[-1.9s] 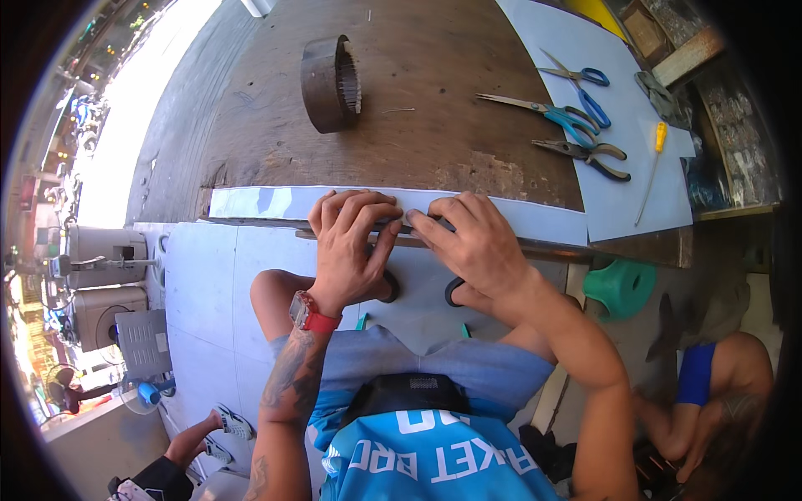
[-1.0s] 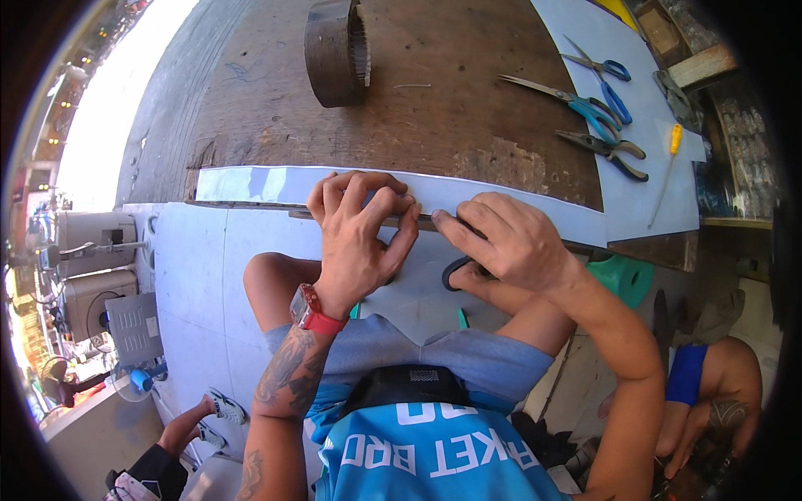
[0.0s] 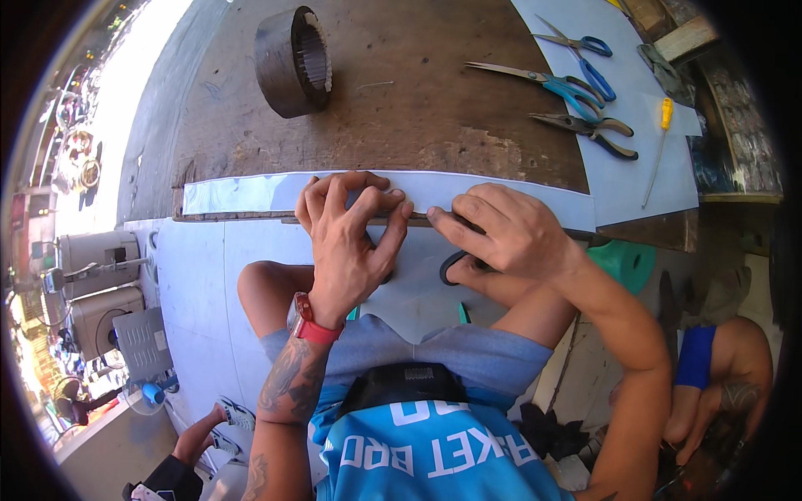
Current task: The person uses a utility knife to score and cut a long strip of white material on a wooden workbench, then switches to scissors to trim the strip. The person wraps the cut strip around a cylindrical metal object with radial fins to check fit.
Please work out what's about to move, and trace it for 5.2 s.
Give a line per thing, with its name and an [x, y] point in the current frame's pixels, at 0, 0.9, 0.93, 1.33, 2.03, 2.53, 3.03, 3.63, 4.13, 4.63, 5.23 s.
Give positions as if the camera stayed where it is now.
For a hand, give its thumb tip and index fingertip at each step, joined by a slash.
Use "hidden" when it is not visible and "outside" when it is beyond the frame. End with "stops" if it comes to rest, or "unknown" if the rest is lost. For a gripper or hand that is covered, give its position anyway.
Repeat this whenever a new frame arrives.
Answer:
long white strip: [399, 187] [422, 191] [423, 191] [422, 186] [405, 183] [387, 182] [378, 186] [393, 185] [395, 171] [430, 184] [452, 185]
needle-nose pliers with dark handles: [586, 128] [586, 128] [586, 128] [586, 128] [586, 128] [586, 128] [586, 128] [586, 128] [586, 128] [593, 129] [508, 238]
left hand: [404, 217]/[396, 203] [421, 218]/[410, 202] [424, 219]/[410, 205] [426, 212]/[407, 206] [394, 204]/[400, 184] [408, 218]/[400, 202] [407, 213]/[400, 204] [409, 211]/[400, 199] [366, 228]/[370, 188] [389, 241]/[414, 209] [426, 231]/[448, 206]
right hand: [464, 241]/[441, 216] [477, 265]/[460, 225] [478, 264]/[462, 225] [484, 238]/[463, 214] [483, 232]/[457, 207] [448, 223]/[441, 204] [465, 255]/[444, 221] [469, 235]/[440, 215] [489, 190]/[493, 162] [605, 159]/[608, 119] [506, 291]/[516, 240]

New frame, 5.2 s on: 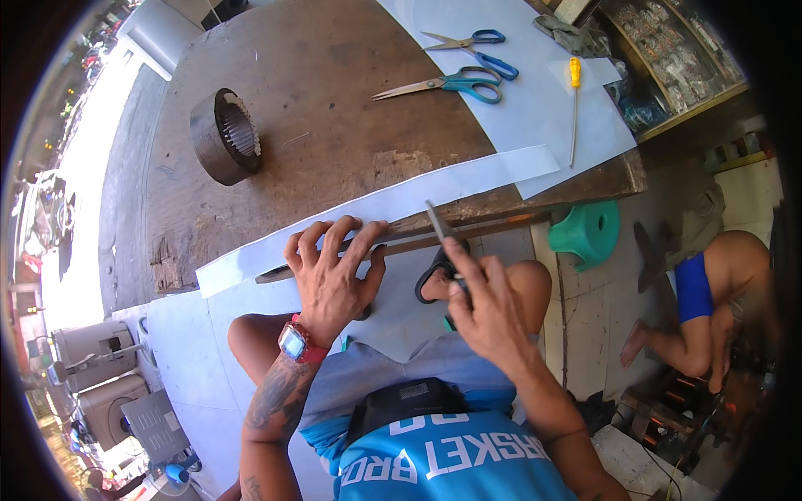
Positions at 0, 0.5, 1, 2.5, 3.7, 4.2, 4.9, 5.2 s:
long white strip: [382, 207] [377, 211] [384, 209] [408, 199] [408, 205] [445, 202] [456, 208] [448, 210]
needle-nose pliers with dark handles: [446, 238] [414, 235] [457, 225] [489, 226] [436, 233] [490, 231] [472, 241] [469, 238]
left hand: [373, 254]/[382, 226] [377, 250]/[382, 230] [377, 249]/[382, 229] [393, 251]/[412, 216] [389, 252]/[408, 221] [426, 250]/[437, 218] [427, 232]/[422, 227] [427, 233]/[422, 224]
right hand: [459, 286]/[449, 237] [426, 283]/[416, 230] [462, 260]/[459, 208] [486, 239]/[491, 204] [434, 258]/[434, 221] [489, 249]/[493, 214] [467, 267]/[476, 224] [467, 260]/[475, 222]

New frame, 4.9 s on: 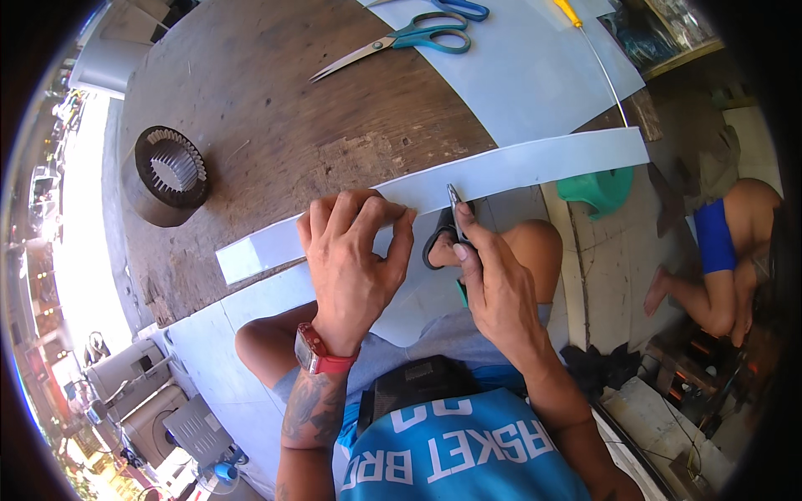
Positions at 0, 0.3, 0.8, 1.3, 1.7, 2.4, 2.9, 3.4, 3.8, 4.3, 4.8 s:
long white strip: [432, 188] [425, 191] [422, 185] [420, 186] [411, 182] [410, 186] [410, 187] [409, 186] [405, 187] [405, 183] [392, 191]
needle-nose pliers with dark handles: [460, 222] [455, 218] [422, 224] [453, 217] [462, 227] [432, 240] [412, 245] [428, 221] [453, 215] [425, 221] [416, 226]
left hand: [403, 222]/[395, 217] [404, 222]/[395, 214] [402, 222]/[398, 213] [381, 228]/[376, 210] [373, 220]/[365, 209] [377, 225]/[371, 217] [378, 226]/[373, 218] [379, 226]/[371, 217] [378, 224]/[371, 213] [356, 231]/[347, 219] [360, 230]/[353, 219]
right hand: [457, 253]/[460, 203] [455, 246]/[459, 202] [422, 260]/[424, 211] [446, 235]/[453, 194] [456, 243]/[464, 201] [422, 262]/[424, 209] [418, 282]/[412, 228] [431, 251]/[428, 201] [444, 236]/[448, 195] [425, 243]/[428, 203] [398, 248]/[405, 209]

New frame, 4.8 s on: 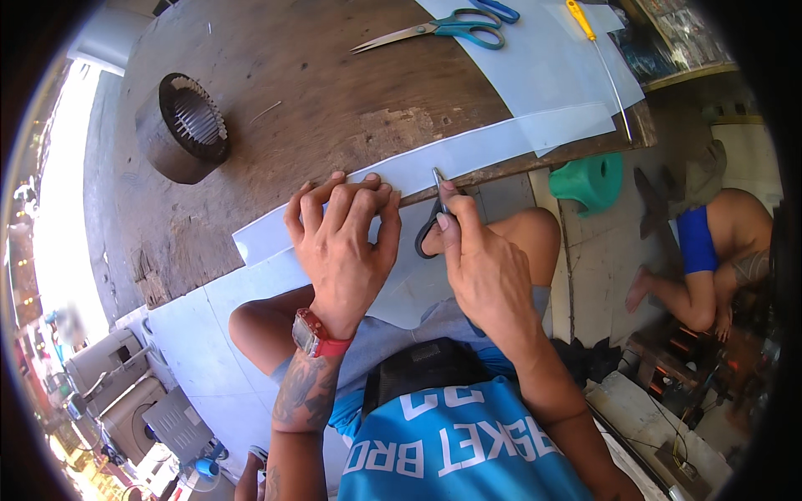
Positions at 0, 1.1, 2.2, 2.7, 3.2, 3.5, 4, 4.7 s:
long white strip: [424, 168] [474, 153] [461, 155] [462, 153] [452, 154] [447, 157] [450, 154] [460, 150]
needle-nose pliers with dark handles: [445, 203] [463, 196] [446, 201] [417, 208] [443, 206] [393, 211] [397, 233] [398, 215]
left hand: [386, 204]/[383, 193] [419, 192]/[413, 181] [399, 195]/[383, 194] [390, 204]/[381, 191] [366, 205]/[353, 199] [369, 208]/[355, 197] [368, 205]/[351, 195] [366, 211]/[353, 200]
right hand: [427, 223]/[435, 187] [457, 220]/[464, 182] [434, 226]/[440, 186] [420, 229]/[423, 192] [437, 222]/[447, 185] [397, 235]/[407, 189] [402, 256]/[398, 210] [402, 237]/[403, 197]

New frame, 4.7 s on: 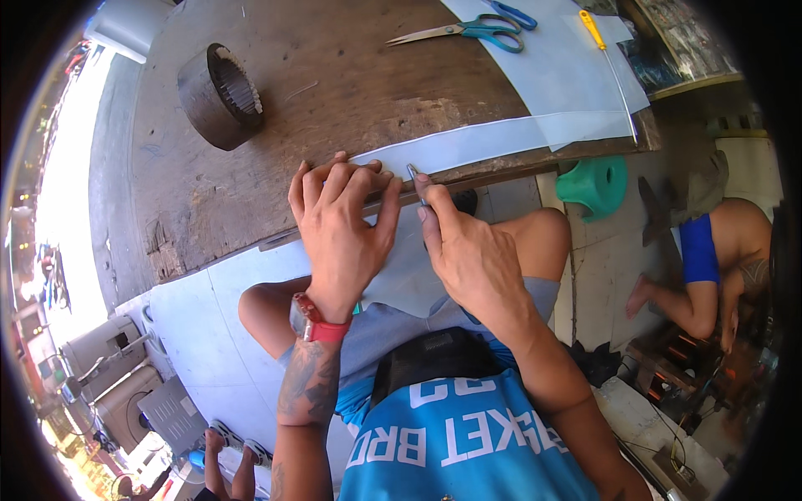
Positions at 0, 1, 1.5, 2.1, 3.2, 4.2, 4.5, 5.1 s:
long white strip: [482, 140] [460, 141] [464, 134] [462, 134] [442, 127] [444, 144] [460, 139] [450, 134]
needle-nose pliers with dark handles: [422, 198] [410, 207] [419, 194] [421, 196] [366, 216] [331, 219] [481, 172] [441, 108]
left hand: [392, 192]/[380, 181] [371, 200]/[354, 186] [367, 197]/[351, 183] [339, 204]/[328, 201] [345, 212]/[335, 203] [314, 201]/[294, 187] [313, 207]/[292, 184] [404, 205]/[418, 151]
right hand: [425, 219]/[428, 181] [407, 229]/[408, 185] [424, 218]/[424, 179] [420, 213]/[426, 181] [374, 227]/[376, 190] [351, 240]/[351, 196] [473, 181]/[484, 150] [443, 125]/[441, 85]

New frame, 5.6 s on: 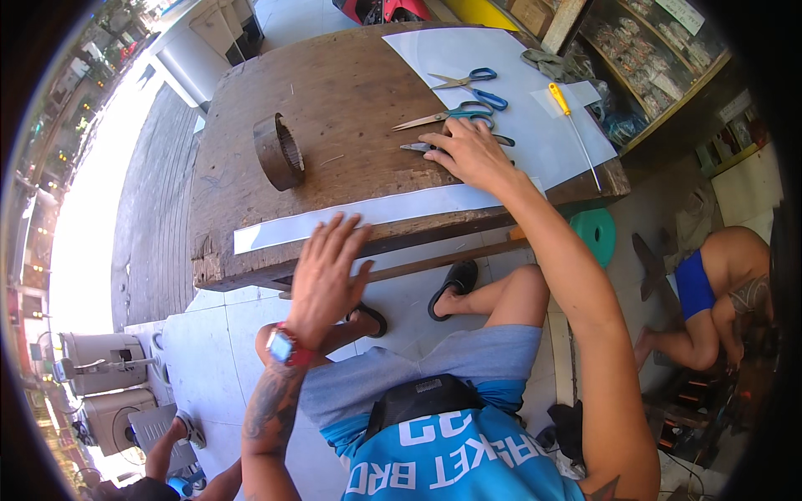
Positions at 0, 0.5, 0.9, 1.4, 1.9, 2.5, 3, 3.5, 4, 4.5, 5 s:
long white strip: [395, 207] [361, 218] [350, 222] [358, 223] [361, 223] [343, 219] [326, 222] [328, 222] [333, 217] [331, 227] [335, 232]
left hand: [365, 263]/[365, 223] [357, 268]/[360, 231] [383, 249]/[377, 224] [389, 230]/[384, 220] [389, 229]/[384, 215] [371, 244]/[368, 224] [374, 265]/[378, 235] [368, 265]/[375, 230] [365, 269]/[379, 223] [375, 238]/[368, 227] [376, 235]/[367, 234]
right hand: [430, 152]/[429, 138] [415, 236]/[409, 212] [410, 233]/[401, 221] [416, 233]/[408, 220] [438, 262]/[418, 231] [418, 234]/[394, 219] [393, 232]/[378, 220] [423, 245]/[397, 224] [425, 257]/[399, 222] [413, 242]/[400, 220] [400, 233]/[402, 223]

